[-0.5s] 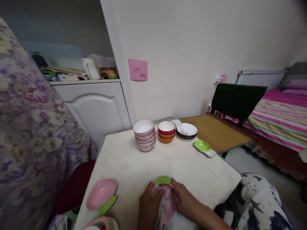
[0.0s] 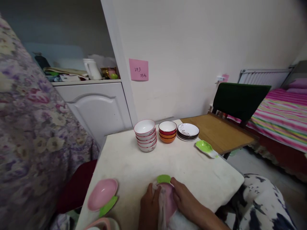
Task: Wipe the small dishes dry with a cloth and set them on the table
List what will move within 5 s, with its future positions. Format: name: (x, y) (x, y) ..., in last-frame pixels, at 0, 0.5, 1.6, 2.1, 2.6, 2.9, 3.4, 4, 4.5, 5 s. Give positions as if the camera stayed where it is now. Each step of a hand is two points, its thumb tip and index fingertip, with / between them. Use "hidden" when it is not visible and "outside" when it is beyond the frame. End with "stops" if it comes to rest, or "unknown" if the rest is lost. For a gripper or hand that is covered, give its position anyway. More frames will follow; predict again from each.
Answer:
pink peach-shaped dish with green leaf: (167, 198) (166, 195) (167, 200) (167, 200) (171, 205) (173, 212) (169, 196) (162, 194) (162, 191) (160, 188)
thin white cloth: (161, 204) (161, 206) (160, 217) (160, 217) (161, 219) (164, 203) (163, 208) (158, 200) (159, 198) (164, 206)
left hand: (159, 187)/(156, 184) (158, 189)/(159, 190) (156, 193)/(158, 195) (156, 193)/(158, 195) (160, 194)/(162, 195) (165, 202)/(167, 202) (161, 192)/(160, 189) (160, 191)/(150, 182) (161, 193)/(147, 179) (164, 188)/(161, 184)
right hand: (174, 192)/(167, 187) (173, 194)/(166, 180) unknown

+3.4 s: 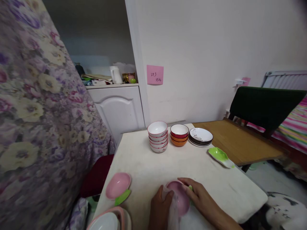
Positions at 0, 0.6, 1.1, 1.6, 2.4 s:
pink peach-shaped dish with green leaf: (179, 197) (172, 193) (172, 191) (170, 188) (179, 189)
thin white cloth: (172, 208) (168, 200) (168, 197) (174, 206) (165, 196)
left hand: (171, 191)/(170, 189) (170, 191)/(161, 181) (171, 193)/(158, 177) (174, 189)/(171, 184) (158, 179)/(157, 175)
right hand: (182, 186)/(176, 182) (178, 198)/(177, 193) (179, 196)/(177, 189) (178, 197)/(175, 179) (187, 184)/(184, 181)

